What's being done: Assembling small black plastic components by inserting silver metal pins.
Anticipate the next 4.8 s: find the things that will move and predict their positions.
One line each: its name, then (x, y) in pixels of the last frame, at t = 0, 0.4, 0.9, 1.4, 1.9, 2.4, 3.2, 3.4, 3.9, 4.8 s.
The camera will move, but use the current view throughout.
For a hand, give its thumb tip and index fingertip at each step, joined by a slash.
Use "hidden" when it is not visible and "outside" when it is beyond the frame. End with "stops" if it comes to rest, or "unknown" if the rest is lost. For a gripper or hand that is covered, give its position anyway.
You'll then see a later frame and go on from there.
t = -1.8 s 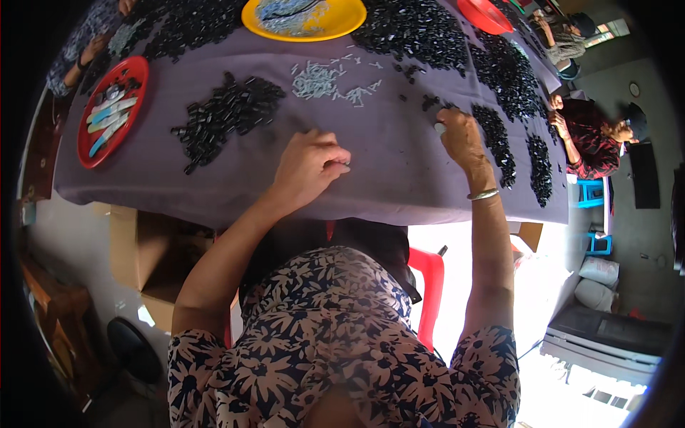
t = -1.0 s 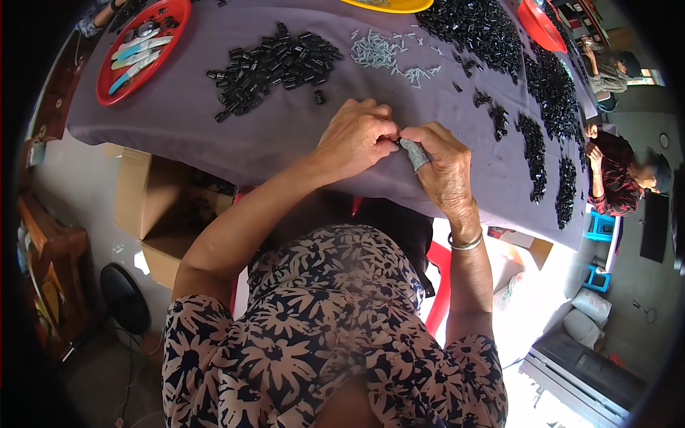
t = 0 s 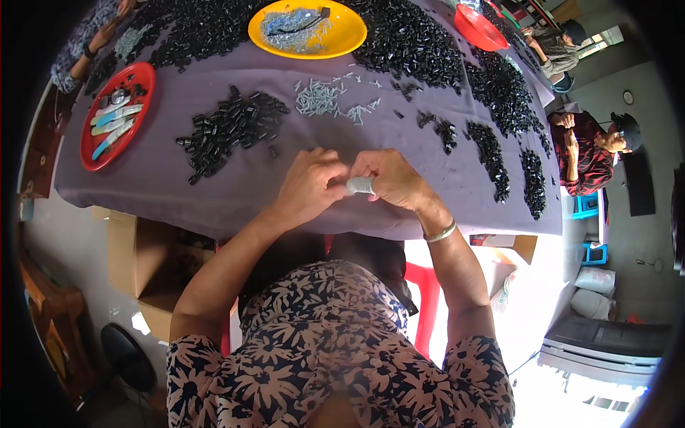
left hand: (344, 189)/(341, 180) (344, 191)/(343, 179) (330, 182)/(330, 175) (288, 145)/(288, 128) (324, 176)/(326, 167) (339, 186)/(339, 153) (338, 186)/(340, 175) (340, 189)/(341, 181) (343, 188)/(342, 180) (344, 182)/(340, 178)
right hand: (355, 182)/(356, 176) (344, 190)/(356, 185) (354, 186)/(357, 183) (448, 152)/(444, 144) (421, 125)/(426, 124) (354, 176)/(349, 168) (370, 132)/(368, 125) (364, 126)/(364, 118) (358, 169)/(363, 167) (351, 176)/(349, 169)

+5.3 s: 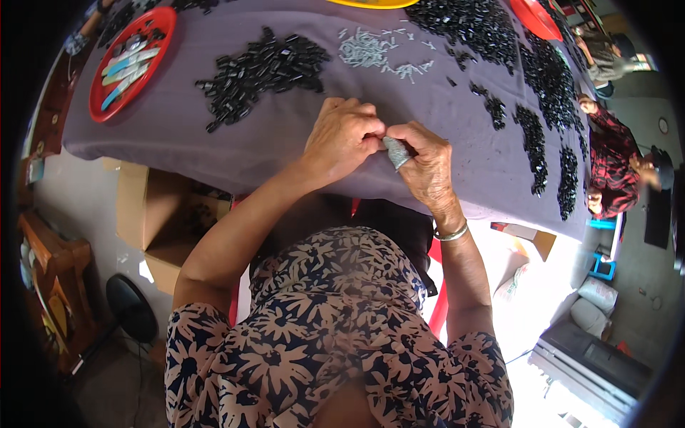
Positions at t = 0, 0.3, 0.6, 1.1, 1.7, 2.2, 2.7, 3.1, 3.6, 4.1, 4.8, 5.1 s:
left hand: (380, 144)/(375, 138) (372, 145)/(369, 139) (372, 146)/(369, 138) (372, 148)/(371, 139) (379, 147)/(379, 139) (380, 147)/(382, 140) (380, 148)/(376, 142) (378, 145)/(377, 136) (383, 152)/(391, 127) (376, 141)/(382, 112) (375, 154)/(382, 121) (375, 156)/(384, 129)
right hand: (390, 142)/(390, 133) (388, 144)/(387, 135) (476, 138)/(478, 123) (494, 126)/(491, 117) (447, 138)/(451, 135) (399, 142)/(395, 132) (396, 147)/(390, 137) (396, 144)/(385, 135) (395, 146)/(390, 138) (392, 143)/(384, 142) (379, 142)/(381, 142) (386, 151)/(381, 148)

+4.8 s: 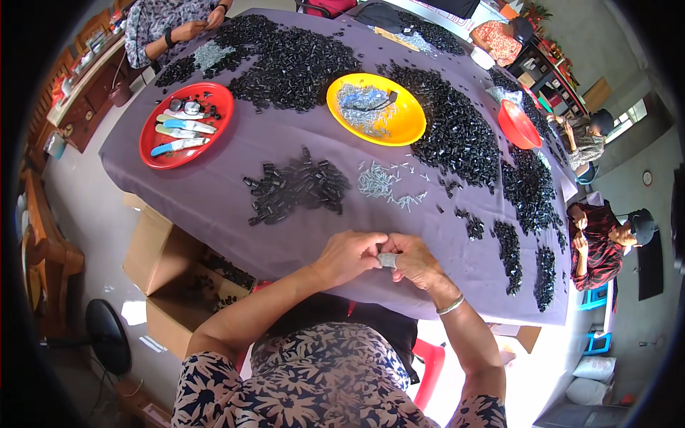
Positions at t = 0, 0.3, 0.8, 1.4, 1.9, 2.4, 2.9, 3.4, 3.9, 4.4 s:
right hand: (380, 256)/(381, 256) (385, 263)/(382, 261) (388, 266)/(385, 259) (381, 262)/(383, 256) (374, 262)/(382, 261) (374, 268)/(383, 268) (379, 263)/(382, 256) (390, 267)/(376, 258) stops

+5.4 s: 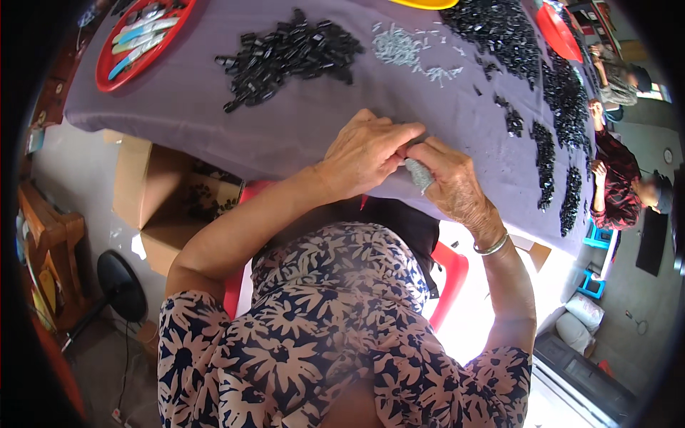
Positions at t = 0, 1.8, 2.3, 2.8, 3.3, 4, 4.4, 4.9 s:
left hand: (395, 159)/(419, 128) (383, 142)/(404, 115) (380, 145)/(404, 116) (386, 149)/(409, 115) (388, 156)/(410, 124) (322, 74)/(319, 58) (378, 127)/(387, 117) (379, 131)/(386, 121)
right hand: (411, 164)/(407, 154) (408, 155)/(393, 137) (401, 158)/(394, 145) (401, 154)/(405, 150) (392, 158)/(404, 162) (450, 169)/(454, 160) (516, 148)/(520, 141) (520, 146)/(521, 135)

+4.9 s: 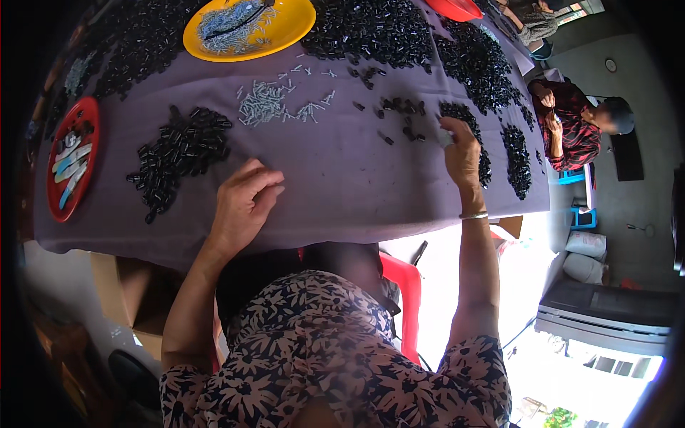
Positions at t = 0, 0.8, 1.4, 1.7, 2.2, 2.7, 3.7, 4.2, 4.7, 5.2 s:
silver metal pin: hidden hidden hidden hidden hidden hidden hidden hidden (327, 102) (300, 173)
left hand: (277, 187)/(279, 176) (278, 187)/(280, 176) (278, 188)/(280, 177) (278, 187)/(280, 175) (279, 188)/(280, 178) (282, 188)/(283, 177) (286, 193)/(286, 173) (286, 188)/(284, 180) (287, 192)/(284, 187) (295, 186)/(292, 180)
right hand: (440, 133)/(436, 122) (410, 109)/(407, 97) (439, 93)/(433, 85) (395, 100)/(389, 92) (421, 100)/(414, 93) (410, 112)/(406, 106) (302, 186)/(292, 177) (343, 99)/(339, 91) (337, 102)/(334, 96) (303, 171)/(305, 168)

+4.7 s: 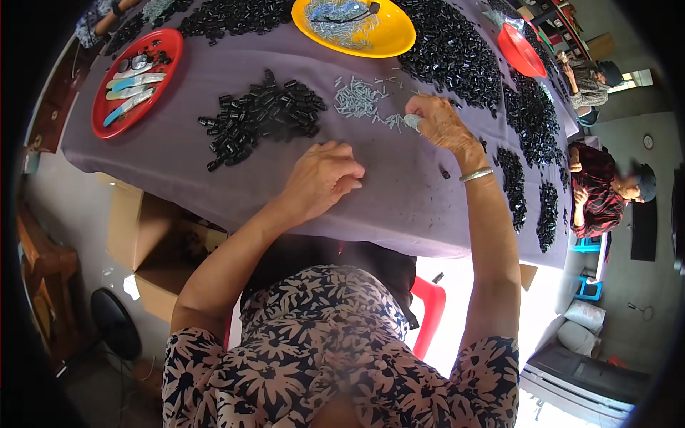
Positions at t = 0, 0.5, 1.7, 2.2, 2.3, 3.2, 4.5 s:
silver metal pin: (406, 117) (372, 172) (365, 175) (364, 175) (361, 176) (369, 176) hidden
small black plastic piece: (445, 173) (445, 173) (445, 173) (445, 173) (442, 173) (414, 167) (368, 173)
right hand: (414, 119)/(413, 113) (376, 171)/(378, 168) (368, 175)/(373, 171) (380, 177)/(386, 162) (415, 170)/(421, 156) (411, 171)/(413, 165) (371, 178)/(370, 168)

